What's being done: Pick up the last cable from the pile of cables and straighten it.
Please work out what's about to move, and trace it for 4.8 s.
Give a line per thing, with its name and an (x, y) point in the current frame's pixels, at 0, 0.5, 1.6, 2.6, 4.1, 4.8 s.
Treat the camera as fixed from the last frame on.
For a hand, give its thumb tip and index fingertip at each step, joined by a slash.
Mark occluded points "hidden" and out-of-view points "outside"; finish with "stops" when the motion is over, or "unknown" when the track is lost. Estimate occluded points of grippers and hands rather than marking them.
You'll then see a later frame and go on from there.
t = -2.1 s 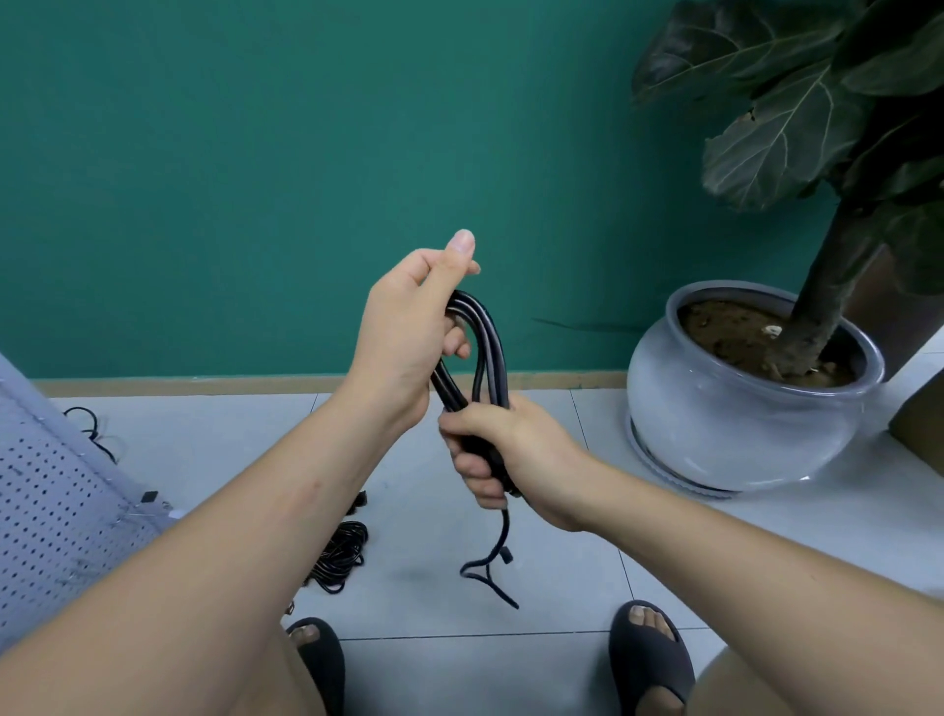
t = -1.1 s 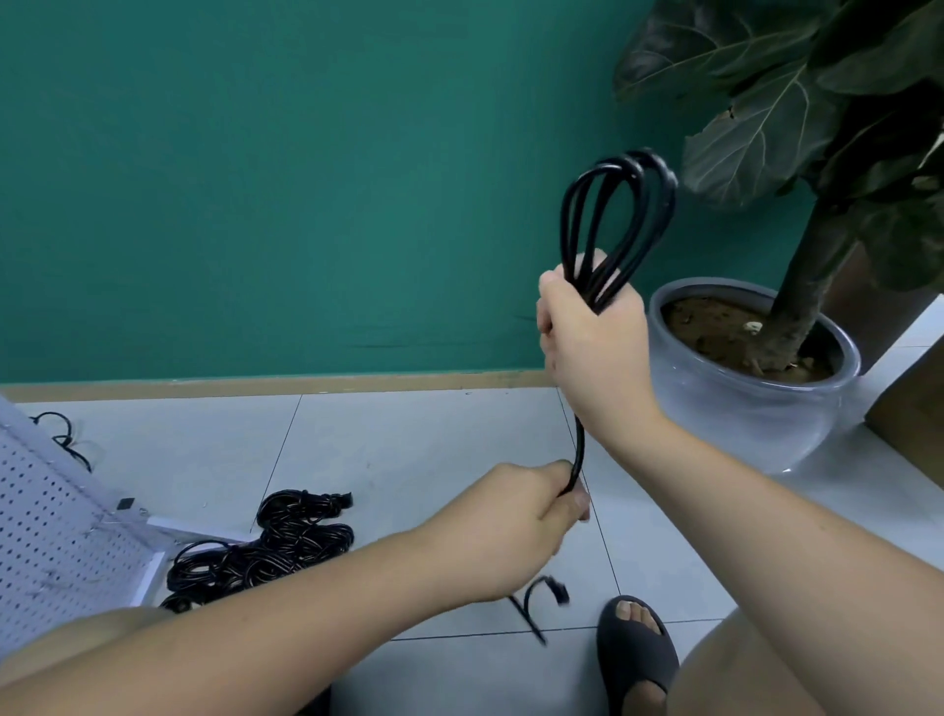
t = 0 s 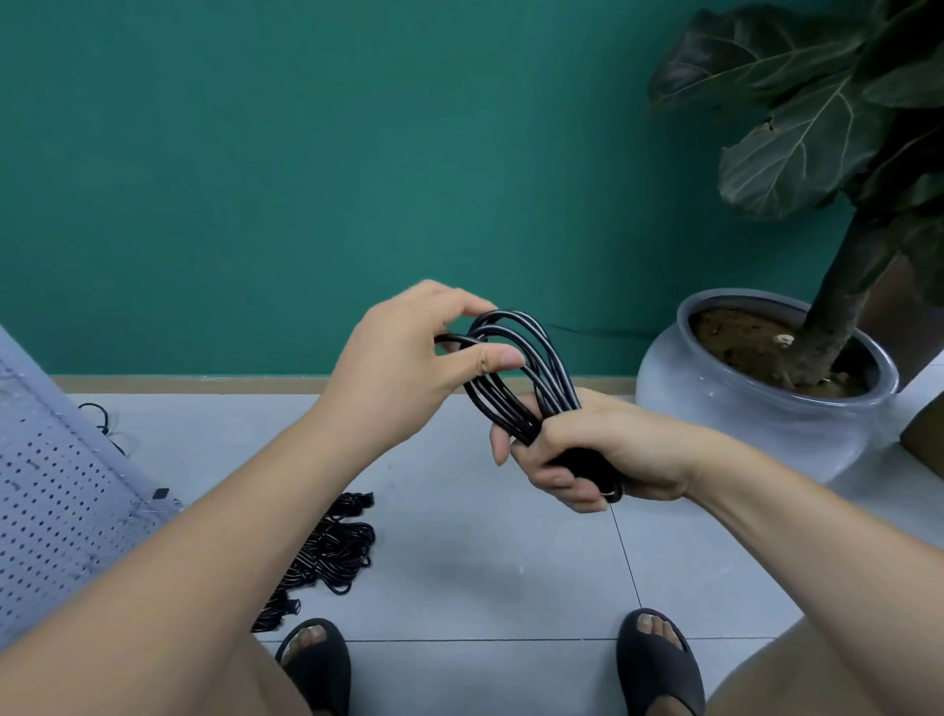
small black power cable: (540, 403) (519, 408) (590, 326) (503, 403) (491, 395) (489, 367)
left hand: (518, 352)/(500, 324) (521, 321)/(474, 359) (555, 435)/(538, 391) (525, 317)/(553, 312) (518, 312)/(514, 333) (475, 271)/(482, 297)
right hand: (538, 458)/(504, 463) (477, 452)/(443, 424) (540, 337)/(541, 352) (458, 431)/(474, 447) (530, 373)/(530, 370) (483, 385)/(554, 371)

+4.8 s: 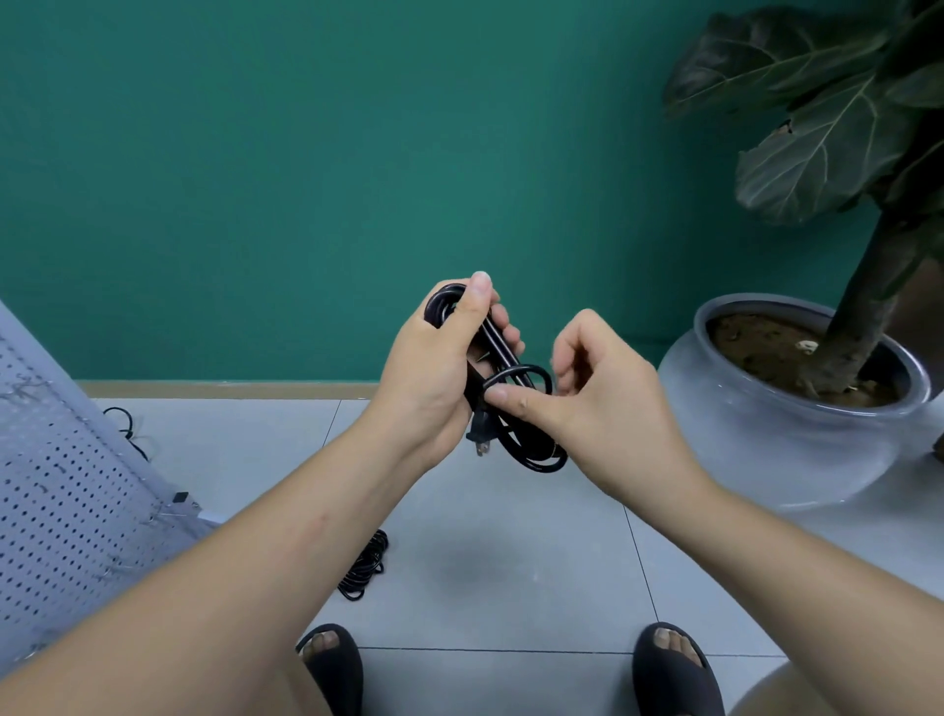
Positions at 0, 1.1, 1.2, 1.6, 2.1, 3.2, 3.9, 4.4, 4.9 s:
small black power cable: (499, 378) (550, 358) (542, 362) (555, 368) (598, 338) (530, 437) (582, 383) (597, 375) (553, 430)
left hand: (485, 282)/(492, 307) (533, 365)/(504, 382) (527, 371)/(498, 385) (487, 375)/(501, 388) (522, 356)/(478, 404) (492, 267)/(517, 340) (548, 371)/(525, 394) (496, 395)/(470, 412) (491, 403)/(470, 409)
right hand: (492, 397)/(565, 382) (513, 404)/(526, 387) (507, 409)/(522, 385) (518, 423)/(511, 389) (560, 376)/(552, 361) (485, 477)/(492, 472) (530, 406)/(557, 383) (546, 402)/(555, 354) (498, 461)/(476, 417)

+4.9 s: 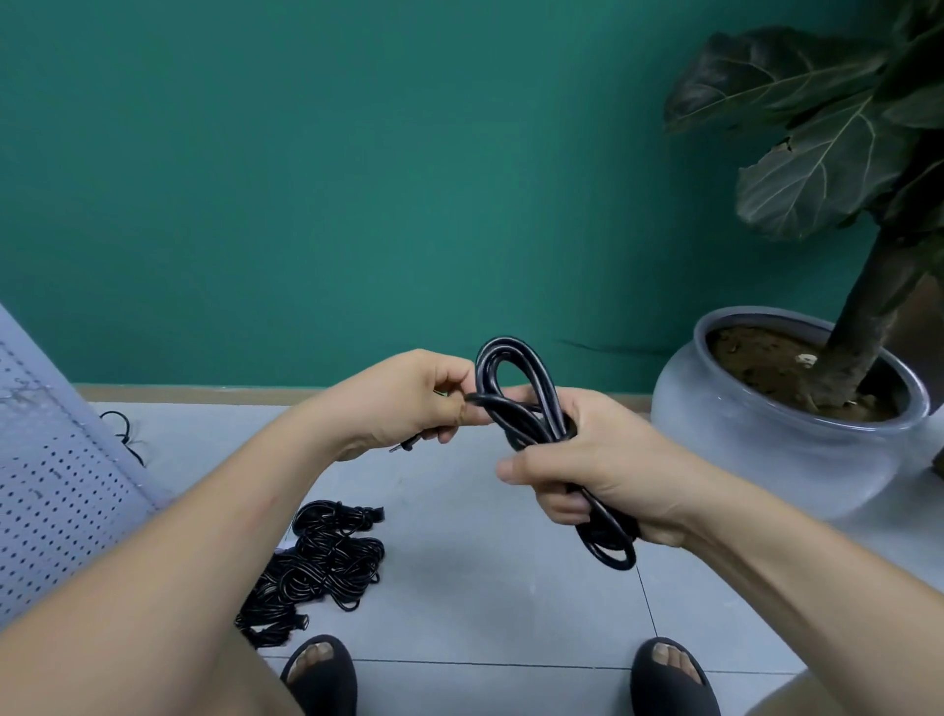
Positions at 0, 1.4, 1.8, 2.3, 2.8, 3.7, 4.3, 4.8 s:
small black power cable: (555, 443) (606, 397) (575, 429) (556, 439) (561, 429) (549, 427) (518, 447) (534, 458)
left hand: (492, 414)/(471, 420) (536, 424)/(543, 427) (508, 429)/(495, 415) (507, 400)/(493, 370) (538, 367)/(542, 371) (532, 429)/(525, 408) (517, 457)/(494, 456) (509, 455)/(519, 443)
right hand: (498, 474)/(478, 428) (573, 452)/(556, 387) (509, 452)/(531, 441) (517, 372)/(528, 423) (541, 356)/(549, 406) (535, 379)/(578, 415) (496, 406)/(546, 416) (503, 435)/(535, 418)

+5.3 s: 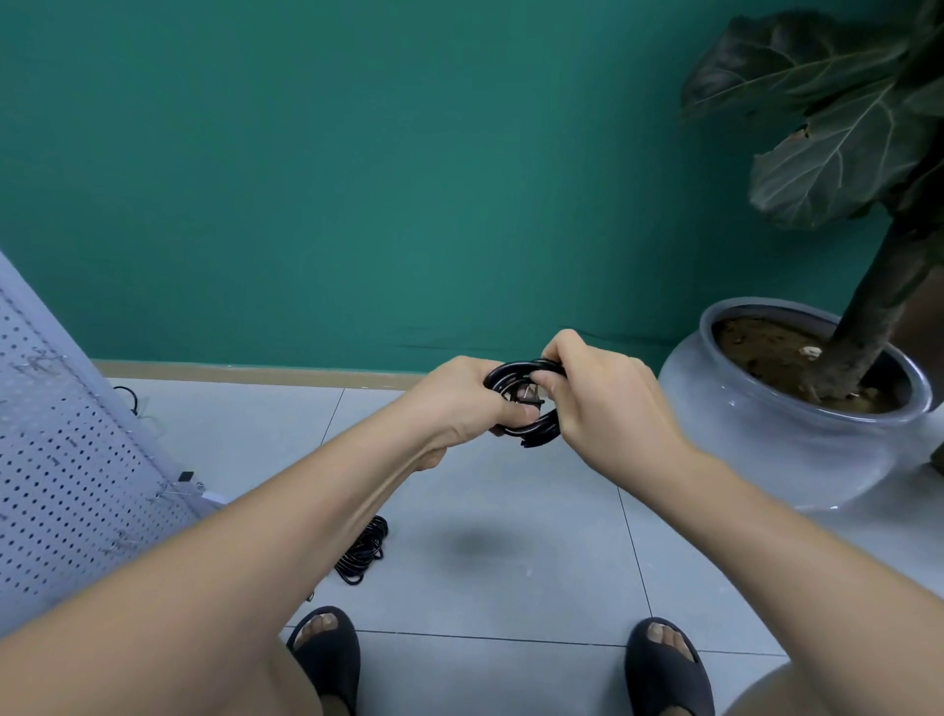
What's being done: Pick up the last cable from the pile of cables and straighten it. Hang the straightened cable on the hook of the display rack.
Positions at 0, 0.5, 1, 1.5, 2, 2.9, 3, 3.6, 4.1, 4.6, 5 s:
small black power cable: (537, 404) (544, 393) (541, 402) (568, 351) (558, 356) (497, 358) (462, 349) (229, 448) (228, 493) (204, 502) (189, 505)
left hand: (530, 414)/(529, 404) (537, 397)/(506, 355) (517, 370)/(518, 352) (567, 365)/(537, 354) (534, 343)/(505, 344) (487, 340)/(479, 321) (456, 318)/(461, 319) (196, 433)/(211, 428) (214, 489)/(226, 495) (195, 510)/(183, 501) (182, 507)/(161, 507)
right hand: (545, 373)/(560, 375) (538, 362)/(549, 374) (514, 386)/(521, 402) (550, 382)/(555, 380) (539, 382)/(544, 369) (459, 384)/(490, 359) (441, 343)/(464, 350) (212, 428)/(224, 452) (236, 482)/(261, 485) (210, 492)/(221, 495) (196, 493)/(201, 499)

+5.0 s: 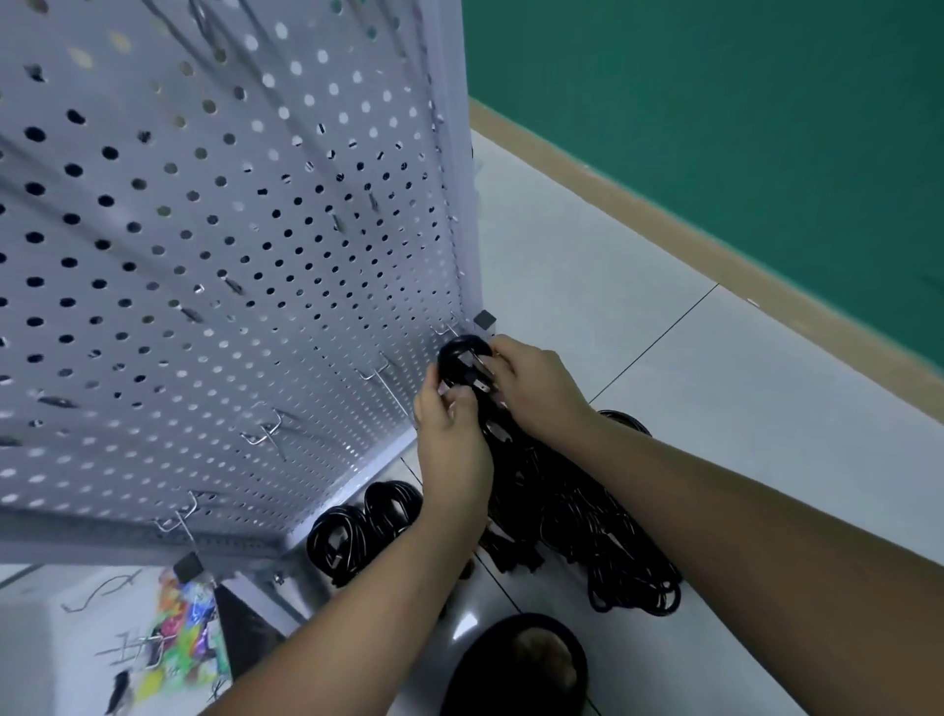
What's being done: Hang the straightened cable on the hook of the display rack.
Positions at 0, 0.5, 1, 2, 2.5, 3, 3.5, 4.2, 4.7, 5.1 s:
small black power cable: (472, 372) (458, 356) stops
bundled black power cable: hidden (569, 521) (558, 508) (414, 461) (401, 417) (397, 404) stops
thick bundled black power cable: (625, 427) (625, 427) (625, 427) (625, 427) (625, 427) (625, 427) (629, 447) (555, 471) (353, 522) (294, 478)
left hand: (465, 383)/(441, 354) (503, 477)/(500, 456) (547, 524)/(529, 490) (390, 448)/(377, 431) (375, 421)/(368, 397) (425, 466)/(422, 484) (531, 556)/(537, 557) (550, 465)/(540, 452) (348, 536)/(341, 516) (264, 484)/(276, 477)
right hand: (487, 357)/(489, 375) (569, 413)/(551, 423) (567, 526)/(589, 505) (435, 440)/(432, 411) (424, 399)/(406, 380) (527, 466)/(516, 461) (633, 445)/(654, 454) (589, 491)/(593, 466) (397, 530)/(396, 493) (336, 485)/(347, 452)

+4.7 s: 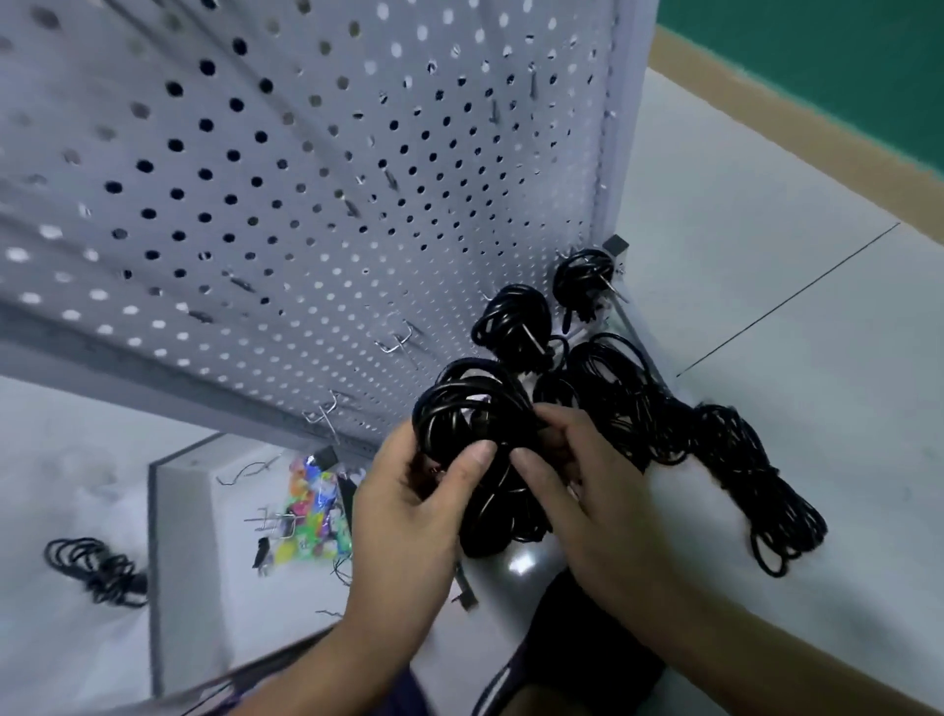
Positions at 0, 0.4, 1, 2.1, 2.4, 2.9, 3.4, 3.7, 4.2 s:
thick bundled black power cable: (479, 435) (421, 389) (421, 365) stops
bundled black power cable: (760, 483) (760, 483) (760, 483) (751, 495) (703, 502) (444, 502) (358, 444) (373, 447) (376, 444)
left hand: (481, 446)/(474, 427) (403, 388)/(411, 384) (417, 419)/(428, 418) (740, 440)/(710, 460) (676, 468)/(668, 462) (388, 546)/(393, 504) (308, 465)/(305, 467) (336, 488)/(338, 542) (465, 559)/(466, 530)
right hand: (526, 447)/(524, 413) (462, 399)/(471, 370) (506, 424)/(498, 407) (751, 466)/(763, 479) (713, 491)/(718, 477) (471, 512)/(470, 474) (380, 436)/(389, 443) (405, 466)/(398, 436) (494, 528)/(498, 517)

